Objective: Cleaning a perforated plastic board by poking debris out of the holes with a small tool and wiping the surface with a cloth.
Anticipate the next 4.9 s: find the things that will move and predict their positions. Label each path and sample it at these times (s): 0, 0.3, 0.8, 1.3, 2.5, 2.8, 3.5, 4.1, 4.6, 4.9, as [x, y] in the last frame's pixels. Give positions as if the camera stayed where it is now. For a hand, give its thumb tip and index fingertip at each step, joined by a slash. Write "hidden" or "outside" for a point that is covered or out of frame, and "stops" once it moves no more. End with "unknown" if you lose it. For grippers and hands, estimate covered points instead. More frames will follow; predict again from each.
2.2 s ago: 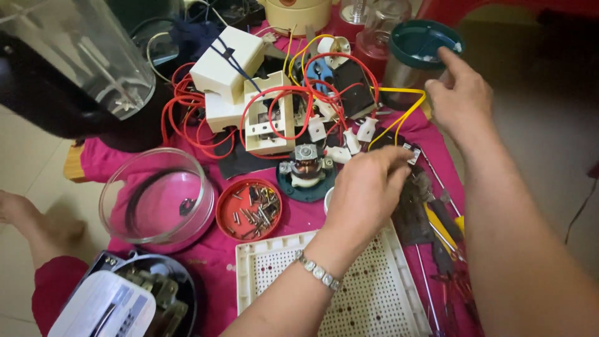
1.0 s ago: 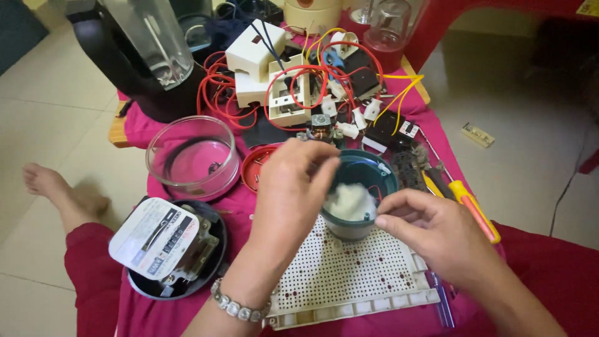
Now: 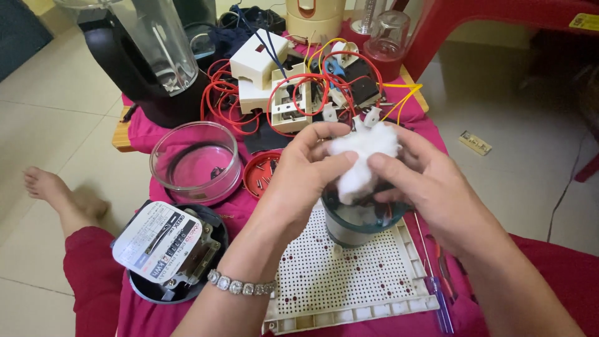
large white cotton wad: [363, 157] [380, 152] [365, 140] [363, 150] [349, 153] [330, 166] [346, 199] [351, 209] [345, 212] [358, 204]
small white cotton piece: hidden hidden hidden hidden hidden hidden [259, 140] [278, 155] [284, 161] [287, 163]
left hand: [347, 160]/[346, 131] [345, 165]/[345, 143] [347, 141]/[352, 135] [322, 139]/[329, 139] [296, 131]/[307, 139] [299, 120]/[311, 123] [249, 125]/[261, 134] [270, 136]/[283, 151] [279, 143]/[290, 159] [282, 145]/[291, 161]
right hand: [381, 162]/[378, 132] [402, 155]/[401, 123] [376, 164]/[372, 142] [394, 156]/[385, 147] [390, 148]/[378, 143] [333, 197]/[328, 172] [346, 209]/[336, 216] [357, 214]/[354, 210] [342, 197]/[336, 199] [356, 183]/[349, 181]

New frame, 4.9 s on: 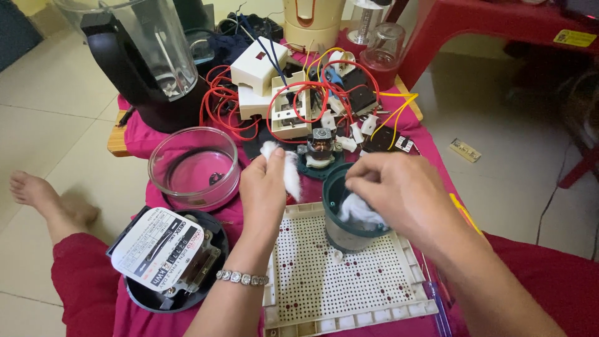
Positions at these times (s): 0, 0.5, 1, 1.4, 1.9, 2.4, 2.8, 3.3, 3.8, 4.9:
steel cup with green rim: [354, 210] [354, 210] [357, 205] [361, 205] [465, 104] [407, 80] [410, 93] [390, 138] stops
small white cotton piece: [285, 168] [287, 171] [288, 180] [318, 200] [340, 203] [361, 179] [355, 191] [323, 224] [336, 226] [284, 262]
left hand: [281, 151]/[290, 167] [278, 156]/[289, 170] [278, 163]/[293, 174] [322, 188]/[325, 195] [338, 185]/[344, 193] [360, 159]/[361, 170] [344, 185]/[350, 183] [316, 224]/[314, 227] [244, 265]/[228, 239] [263, 288]/[258, 243]
right hand: [355, 188]/[348, 187] [358, 196]/[363, 198] [369, 225]/[373, 218] [378, 246]/[374, 228] [469, 116]/[484, 104] [408, 99]/[411, 83] [420, 119]/[424, 91] [339, 244]/[324, 209] [329, 229]/[332, 214] [290, 265]/[286, 255]

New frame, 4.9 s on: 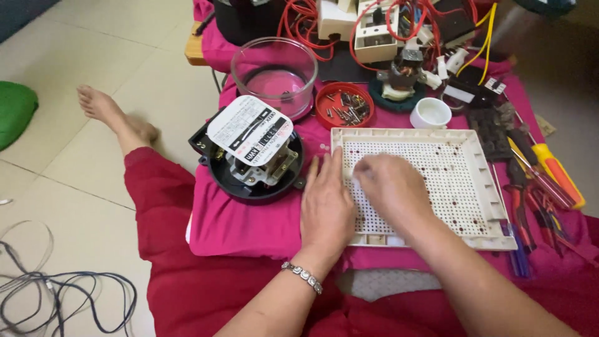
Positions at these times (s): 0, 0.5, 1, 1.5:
small white cotton piece: [356, 174] [390, 169] [424, 165] [458, 160]
right hand: [363, 176]/[357, 170] [358, 187]/[355, 183] [426, 154]/[425, 153] [467, 157]/[472, 155]

